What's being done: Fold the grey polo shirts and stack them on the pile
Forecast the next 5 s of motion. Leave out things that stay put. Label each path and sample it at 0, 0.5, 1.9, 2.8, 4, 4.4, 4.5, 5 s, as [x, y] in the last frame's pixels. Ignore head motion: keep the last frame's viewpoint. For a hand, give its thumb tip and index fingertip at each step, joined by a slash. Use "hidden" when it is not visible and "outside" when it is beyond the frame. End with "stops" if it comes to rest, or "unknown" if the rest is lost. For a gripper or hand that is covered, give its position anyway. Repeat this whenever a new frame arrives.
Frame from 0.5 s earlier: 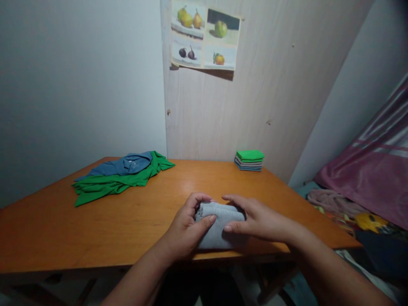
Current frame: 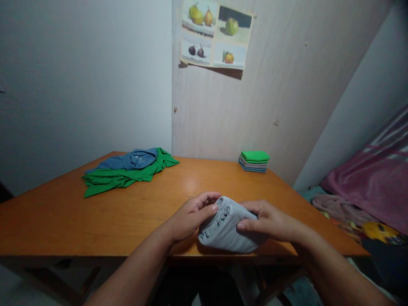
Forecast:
folded grey polo shirt: [229, 227] [236, 220] [216, 202] [223, 211] [236, 181] [258, 161] [260, 157] [259, 147]
left hand: [219, 207]/[223, 200] [228, 227]/[226, 203] [210, 199]/[213, 195] [211, 208]/[216, 198] [223, 178]/[228, 179] [222, 188]/[216, 181] [221, 191]/[217, 184] [221, 193]/[217, 186]
right hand: [241, 230]/[234, 227] [241, 215]/[232, 213] [235, 232]/[224, 212] [248, 197]/[235, 201] [243, 190]/[242, 188] [261, 167]/[263, 166] [263, 163]/[265, 161] [260, 150]/[261, 150]

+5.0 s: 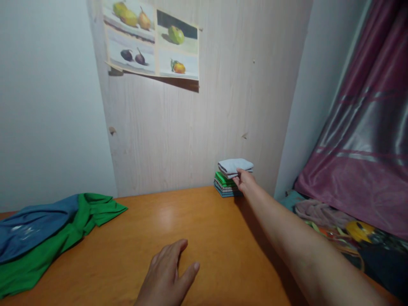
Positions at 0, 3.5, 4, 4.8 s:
folded grey polo shirt: [235, 167] hidden [231, 175] [231, 175]
left hand: [194, 265]/[188, 245] [191, 276]/[189, 258] [191, 263]/[189, 255] [191, 256]/[190, 251]

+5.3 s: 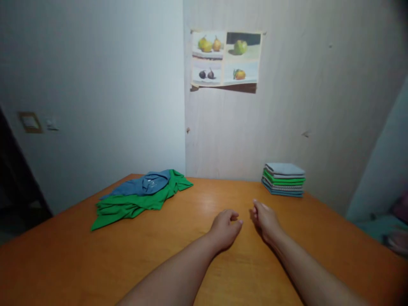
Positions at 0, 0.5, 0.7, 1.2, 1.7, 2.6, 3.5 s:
green shirt with white print: [140, 202] [140, 202] [140, 202] [140, 198] [159, 210] [198, 236] [229, 226]
left hand: [241, 223]/[239, 219] [215, 198]/[215, 199] [192, 198]/[191, 197] [161, 187]/[160, 186] unknown
right hand: [254, 200]/[256, 211] [250, 203]/[254, 216] [249, 203]/[253, 216] [247, 204]/[251, 217] [248, 203]/[250, 215] [238, 215]/[239, 219] [285, 201]/[283, 201]

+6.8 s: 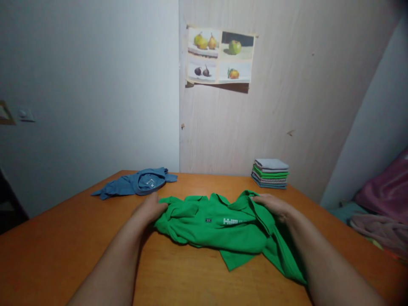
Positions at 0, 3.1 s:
green shirt with white print: [224, 228] [148, 252]
right hand: [250, 200]/[249, 202] outside

